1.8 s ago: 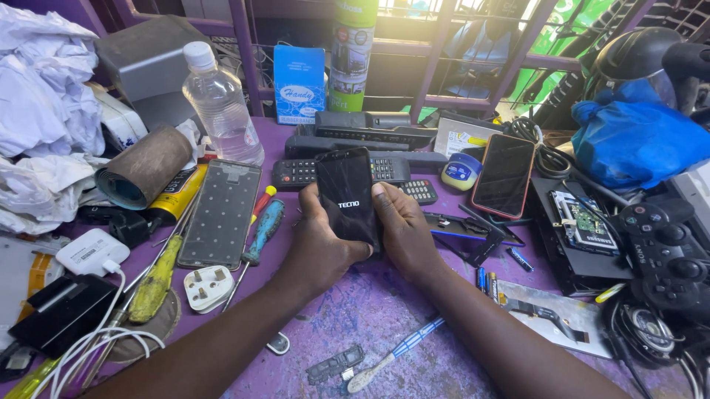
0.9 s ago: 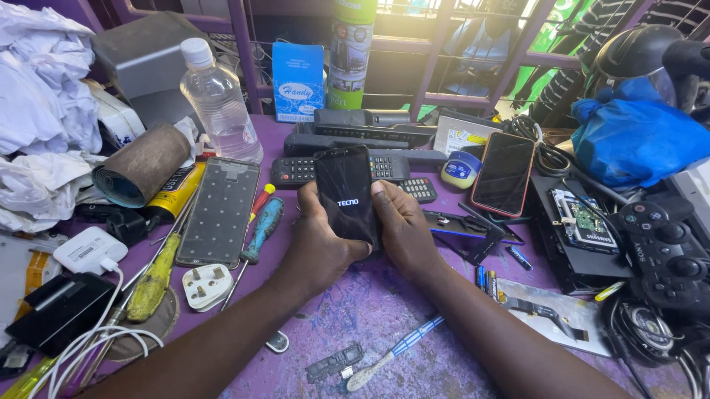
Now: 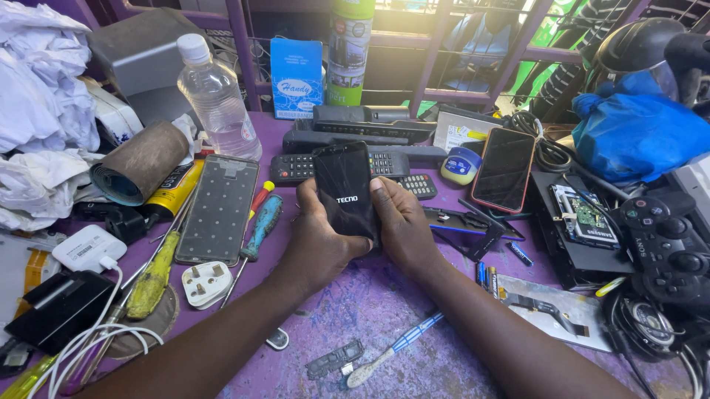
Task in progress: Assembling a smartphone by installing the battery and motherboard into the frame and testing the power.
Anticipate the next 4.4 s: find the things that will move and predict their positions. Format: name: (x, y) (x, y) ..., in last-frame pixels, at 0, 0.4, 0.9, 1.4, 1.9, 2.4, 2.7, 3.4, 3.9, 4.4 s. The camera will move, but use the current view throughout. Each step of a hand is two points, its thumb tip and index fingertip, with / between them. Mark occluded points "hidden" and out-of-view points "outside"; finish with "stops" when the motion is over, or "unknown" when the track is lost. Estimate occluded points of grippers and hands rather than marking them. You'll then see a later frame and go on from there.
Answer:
black Tecno smartphone: (346, 198) (345, 198) (349, 203) (348, 205) (350, 207) stops
blue and black phone back frame: (468, 226) (468, 226) (468, 226) (460, 222) (464, 222) (462, 220) (461, 224) (456, 223) (464, 216) (476, 207)
left hand: (363, 240)/(327, 180) (375, 235)/(328, 180) (385, 229)/(334, 176) (384, 233)/(336, 177) (384, 235)/(342, 181) (386, 236)/(346, 183) (387, 238)/(347, 186) (386, 240)/(345, 188) (381, 241)/(341, 186) (380, 242)/(339, 183)
right hand: (373, 179)/(354, 203) (377, 181)/(361, 206) (439, 144)/(423, 145) (494, 225)/(486, 226) (503, 236)/(497, 248) (496, 230)/(484, 234) (484, 255)/(484, 251) (465, 250)/(461, 244) (417, 221)/(416, 226) (380, 249)/(369, 235)

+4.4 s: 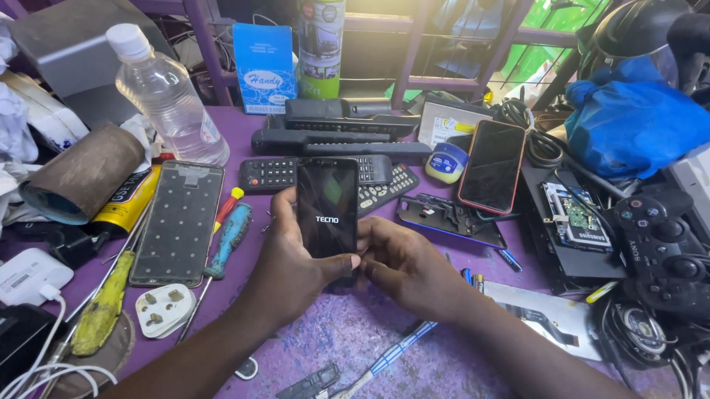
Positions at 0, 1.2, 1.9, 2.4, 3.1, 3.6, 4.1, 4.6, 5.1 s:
black Tecno smartphone: (327, 222) (331, 226) (347, 210) (340, 215) (341, 215) (340, 213) (338, 218) stops
left hand: (357, 258)/(311, 191) (368, 268)/(319, 195) (353, 278)/(330, 180) (358, 283)/(335, 204) (357, 284)/(320, 190) (355, 279)/(325, 188) (344, 229)/(341, 215) (338, 225)/(338, 217) (333, 225)/(339, 217)
right hand: (357, 266)/(343, 252) (358, 249)/(354, 257) (380, 224)/(375, 230) (373, 228)/(367, 236) (372, 231)/(367, 237) (374, 229)/(366, 235) (369, 234)/(364, 240) stops

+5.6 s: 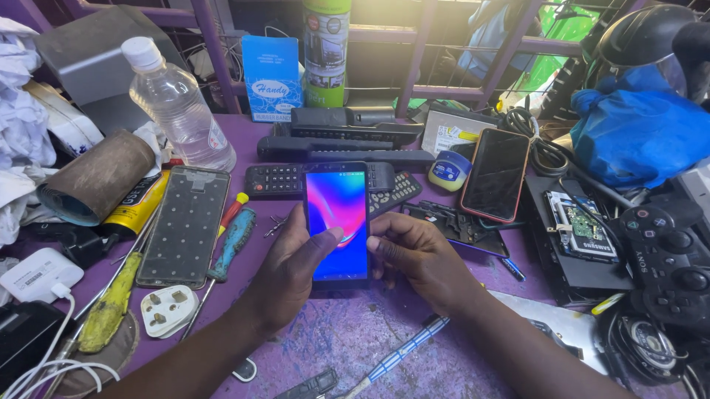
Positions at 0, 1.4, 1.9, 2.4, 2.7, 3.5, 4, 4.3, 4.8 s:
black Tecno smartphone: (337, 225) (333, 228) (328, 225) (317, 216) (326, 220) (343, 217) stops
left hand: (337, 227)/(346, 208) (370, 272)/(326, 216) (366, 266)/(323, 217) (359, 254)/(313, 206) (362, 263)/(318, 213) (352, 283)/(339, 201) (345, 284)/(336, 194) stops
right hand: (367, 242)/(362, 247) (357, 258)/(360, 263) (357, 233)/(360, 255) (357, 202)/(352, 241) (357, 218)/(350, 234) (372, 197)/(355, 211) (373, 195)/(365, 215) stops

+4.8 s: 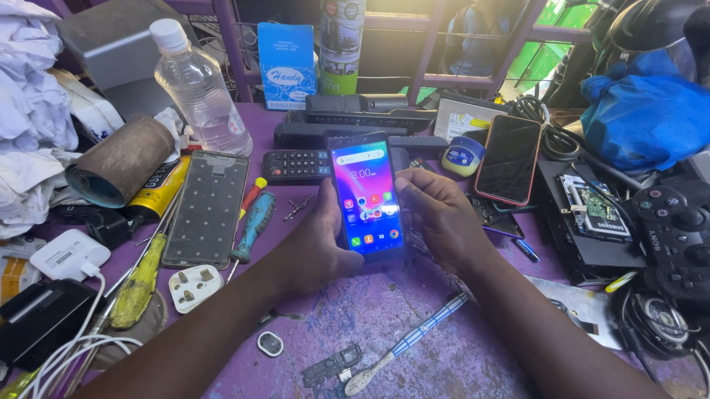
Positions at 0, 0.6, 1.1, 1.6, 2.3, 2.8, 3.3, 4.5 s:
left hand: (369, 262)/(359, 181) (373, 256)/(366, 184) (362, 271)/(343, 176) (370, 272)/(329, 166) (374, 264)/(340, 159) (377, 268)/(347, 148) (383, 266)/(339, 144) (383, 266)/(340, 144)
right hand: (392, 176)/(384, 197) (391, 173)/(383, 194) (393, 178)/(387, 199) (390, 177)/(384, 200) (396, 192)/(401, 157) (372, 237)/(399, 131) (404, 176)/(407, 124) (407, 174)/(402, 125)

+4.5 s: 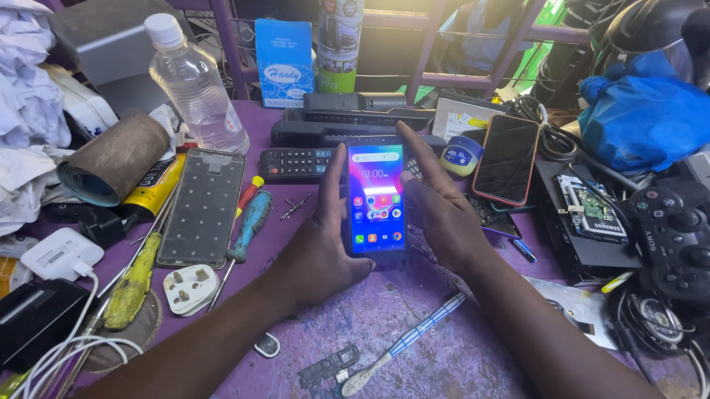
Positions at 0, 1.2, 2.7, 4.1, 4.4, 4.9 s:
left hand: (381, 266)/(337, 143) (376, 268)/(345, 147) (386, 271)/(334, 148) (381, 278)/(348, 158) (382, 274)/(344, 154) (379, 271)/(342, 154)
right hand: (405, 174)/(400, 124) (402, 194)/(395, 126) (407, 198)/(395, 130) (371, 212)/(403, 158) (375, 214)/(400, 149) (373, 214)/(396, 147)

